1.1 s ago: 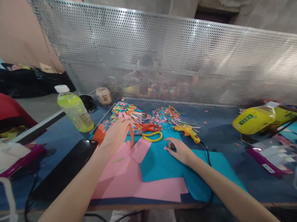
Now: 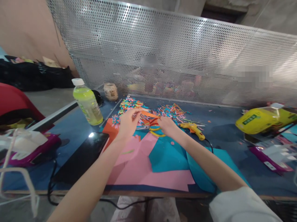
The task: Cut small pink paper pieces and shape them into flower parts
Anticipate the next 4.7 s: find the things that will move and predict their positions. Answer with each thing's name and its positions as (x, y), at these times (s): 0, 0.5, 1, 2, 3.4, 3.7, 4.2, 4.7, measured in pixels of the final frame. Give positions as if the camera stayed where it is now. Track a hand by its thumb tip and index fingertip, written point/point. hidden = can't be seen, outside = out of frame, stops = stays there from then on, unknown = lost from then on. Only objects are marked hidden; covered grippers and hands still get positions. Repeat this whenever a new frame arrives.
scissors with red and yellow handles: (155, 128) (183, 121) (176, 123) (175, 123) (175, 139) (175, 142) stops
long orange paper strip: (148, 114) (144, 119) (151, 123) (152, 124) (146, 149) stops
small orange paper piece: hidden hidden hidden hidden (154, 116) (157, 120) (158, 121) (159, 121)
left hand: (141, 113)/(143, 111) (136, 108)/(140, 105) (146, 116)/(152, 115) (147, 117)/(153, 116) (154, 120)/(152, 119) (157, 121)/(156, 124) (160, 124)/(159, 127) (158, 123)/(158, 126)
right hand: (163, 125)/(160, 124) (181, 126)/(189, 120) (174, 129)/(185, 126) (173, 126)/(184, 124) (168, 135)/(172, 136) (167, 140)/(172, 140) (169, 140)/(171, 141) (170, 139)/(174, 142)

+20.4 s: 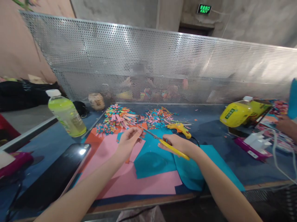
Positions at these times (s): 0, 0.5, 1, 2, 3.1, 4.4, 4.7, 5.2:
left hand: (142, 131)/(142, 133) (143, 131)/(142, 133) (141, 130)/(140, 130) (143, 132)/(141, 129) (143, 131)/(138, 126) stops

